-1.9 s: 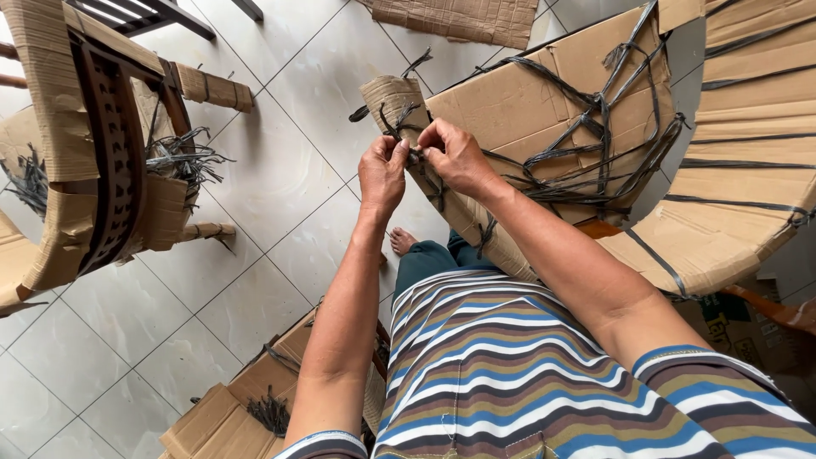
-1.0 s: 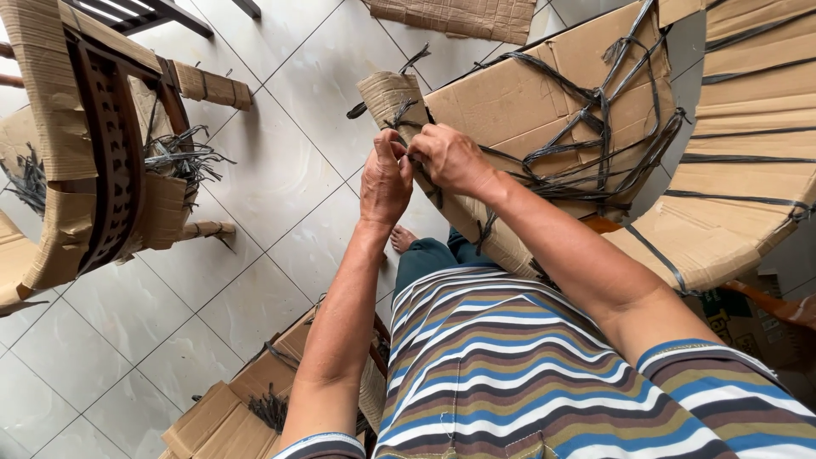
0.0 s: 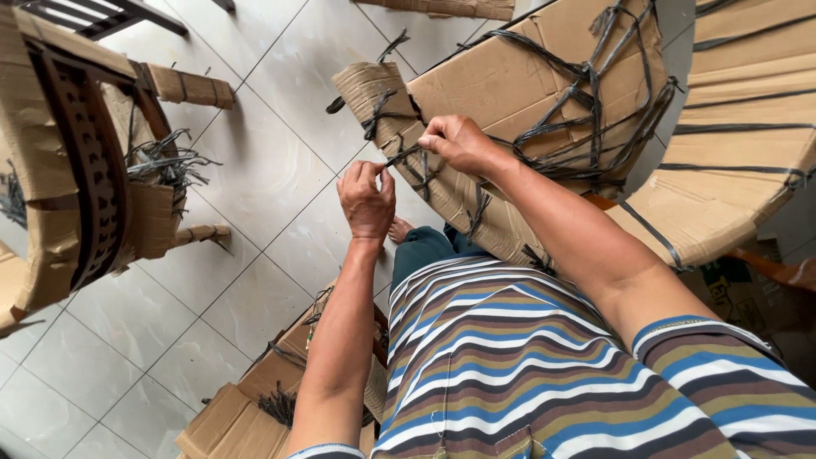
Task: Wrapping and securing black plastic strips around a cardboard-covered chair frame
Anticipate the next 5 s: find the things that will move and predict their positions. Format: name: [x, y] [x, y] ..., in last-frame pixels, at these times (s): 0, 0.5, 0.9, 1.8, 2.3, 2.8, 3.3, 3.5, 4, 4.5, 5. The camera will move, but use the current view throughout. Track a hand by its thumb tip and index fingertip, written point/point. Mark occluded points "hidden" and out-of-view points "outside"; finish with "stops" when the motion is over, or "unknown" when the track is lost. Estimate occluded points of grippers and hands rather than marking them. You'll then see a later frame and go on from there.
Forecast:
black plastic strip: hidden hidden [507, 161] [501, 207] [571, 134] [500, 196] [529, 184] [534, 199] [532, 209] stops
left hand: [382, 170]/[384, 171] [382, 220]/[376, 217] [409, 263]/[407, 263] [460, 205]/[465, 225] [428, 244]/[440, 251] [465, 241]/[463, 246] [457, 262]/[461, 273] [440, 274]/[438, 284] [443, 266]/[432, 282] [439, 267]/[425, 268] [413, 305]/[412, 293]
right hand: [423, 142]/[425, 145] [484, 161]/[483, 160] [462, 157]/[468, 153] [527, 211]/[521, 213] [598, 133]/[596, 139] [499, 196]/[494, 200] [571, 161]/[574, 174] [596, 169]/[599, 178] [606, 168]/[613, 185] [622, 171]/[623, 184] [621, 159]/[625, 174]

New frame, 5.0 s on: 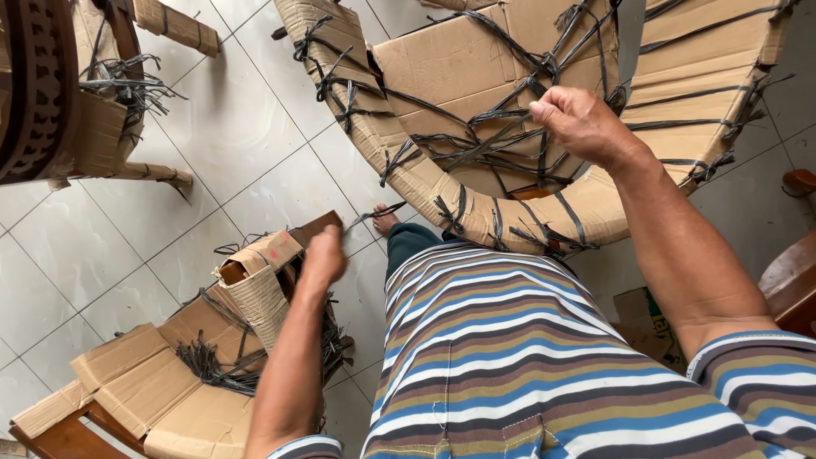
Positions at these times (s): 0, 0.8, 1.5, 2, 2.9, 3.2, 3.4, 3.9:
black plastic strip: [462, 158] [412, 179] [413, 184] [401, 178] [411, 195] [412, 196] [413, 197] [436, 182]
left hand: [335, 252]/[339, 241] [416, 180]/[419, 188] [423, 182]/[423, 184] [409, 172]/[421, 186] [391, 176]/[386, 165] [419, 195]/[408, 192] [410, 204]/[406, 209] [410, 186]/[419, 192]
right hand: [530, 104]/[535, 124] [413, 186]/[417, 195] [415, 190]/[430, 185] [410, 174]/[405, 158] [418, 196]/[419, 200] [416, 191]/[414, 195] [414, 192]/[417, 193] [461, 170]/[466, 177]

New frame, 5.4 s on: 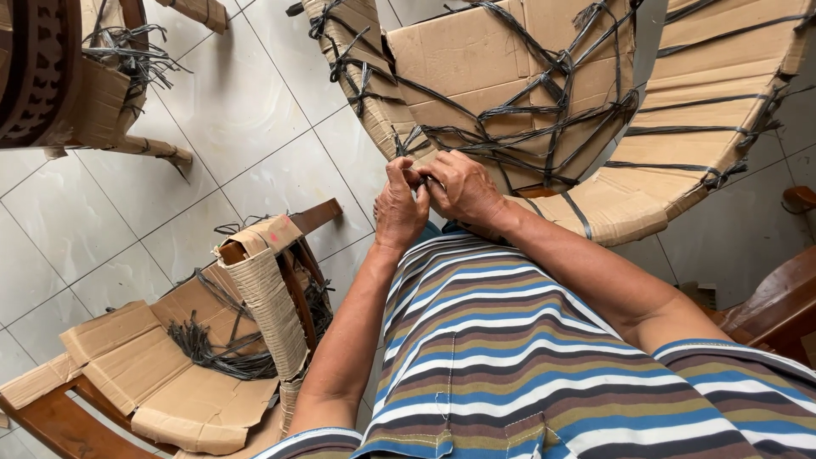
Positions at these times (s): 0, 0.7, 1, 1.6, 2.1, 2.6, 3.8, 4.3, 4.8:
black plastic strip: hidden hidden hidden hidden [520, 134] [517, 128] [504, 225] [584, 200] [598, 235]
left hand: [422, 190]/[408, 163] [420, 191]/[415, 183] [420, 186]/[415, 187] [382, 145]/[354, 141] [399, 105]/[352, 109] [395, 106]/[350, 111] [338, 249]/[338, 253] [397, 286]/[396, 287] [590, 234]/[594, 228]
right hand: [428, 181]/[422, 176] [423, 181]/[423, 184] [419, 182]/[422, 182] [510, 156]/[508, 154] [482, 160]/[483, 148] [492, 144]/[495, 142] [686, 199]/[679, 208] [796, 97]/[792, 121] [606, 235]/[576, 231]

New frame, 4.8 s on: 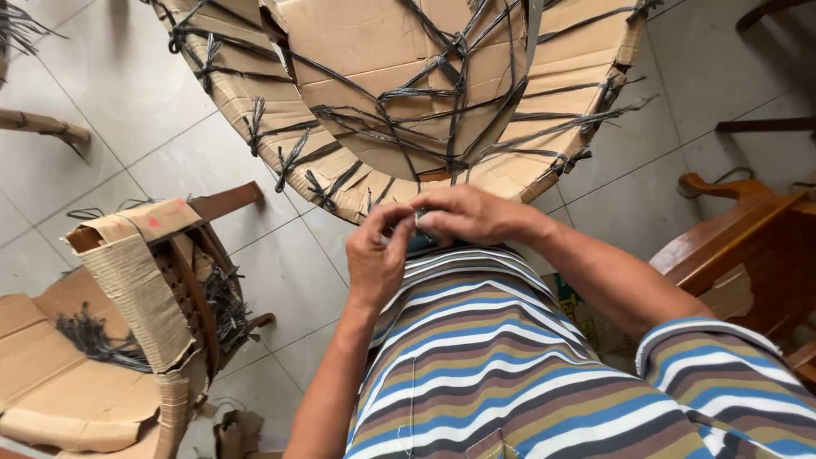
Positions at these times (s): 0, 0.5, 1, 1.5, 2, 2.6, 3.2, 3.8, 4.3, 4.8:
black plastic strip: [420, 219] [516, 5] [512, 84] [504, 93] [517, 222] [508, 188] [504, 194] [503, 204] [509, 210] [509, 216]
left hand: [413, 218]/[414, 212] [400, 265]/[402, 263] [492, 229]/[488, 231] [499, 227]/[499, 238] [525, 235]/[523, 254] [526, 194]/[516, 186] [503, 201]/[504, 196] [486, 201]/[507, 210] [489, 204]/[505, 213] [481, 208]/[489, 211]
right hand: [424, 219]/[403, 215] [525, 1]/[532, 12] [477, 157]/[484, 156] [481, 155]/[485, 150] [508, 140]/[512, 141] [523, 204]/[523, 198] [498, 187]/[499, 183] [523, 216]/[503, 200] [527, 206]/[516, 205] [525, 220]/[522, 210]

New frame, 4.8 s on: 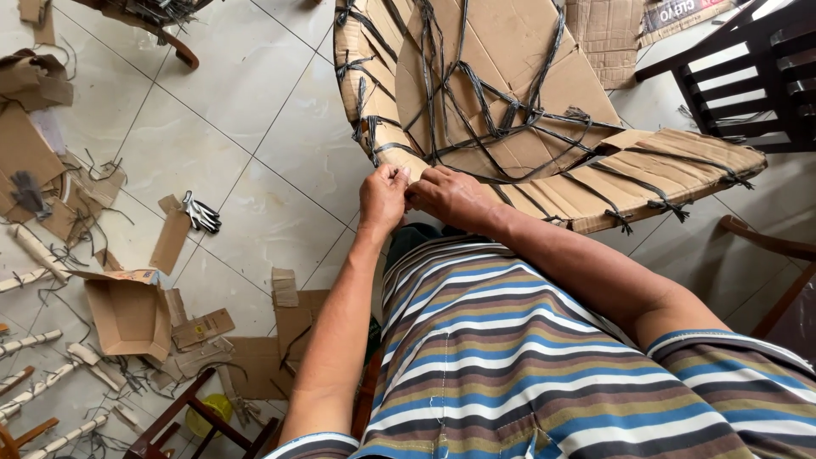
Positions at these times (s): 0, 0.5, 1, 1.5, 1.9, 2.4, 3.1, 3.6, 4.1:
black plastic strip: [408, 190] [413, 196] [420, 192] [420, 187] [434, 179] [428, 180] [401, 177] [406, 173] [414, 181]
left hand: [404, 167]/[404, 179] [420, 198]/[409, 195] [420, 201]/[412, 198] [414, 201]/[411, 203] [408, 189]/[418, 188] [429, 182]/[428, 185] [407, 183]/[393, 173] [413, 191]/[397, 175] [409, 188]/[401, 179]
right hand: [411, 199]/[418, 193] [414, 195]/[421, 195] [419, 189]/[426, 194] [424, 177]/[437, 176] [446, 166]/[456, 177] [425, 149]/[420, 157] [414, 184]/[418, 179] [419, 183]/[418, 180] [419, 189]/[423, 186]

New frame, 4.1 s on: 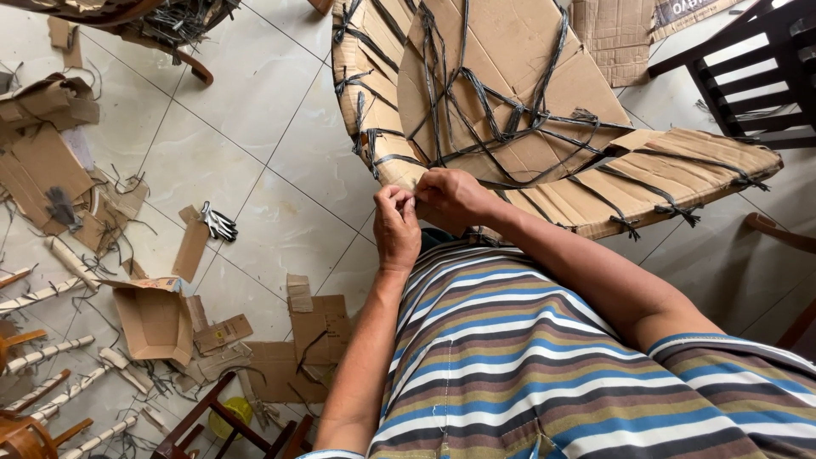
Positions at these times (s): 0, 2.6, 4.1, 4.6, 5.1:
cardboard-wrapped curved-back chair: [514, 119] [489, 105] [475, 81] [467, 70] [466, 67]
black plastic strip: [414, 191] [405, 171] stops
left hand: [409, 199]/[400, 190] [304, 323]/[313, 325] [193, 28]/[200, 38] outside outside
right hand: [419, 199]/[423, 196] [449, 186]/[453, 179] [447, 185]/[452, 172] [455, 186]/[455, 182] [453, 195]/[451, 185]

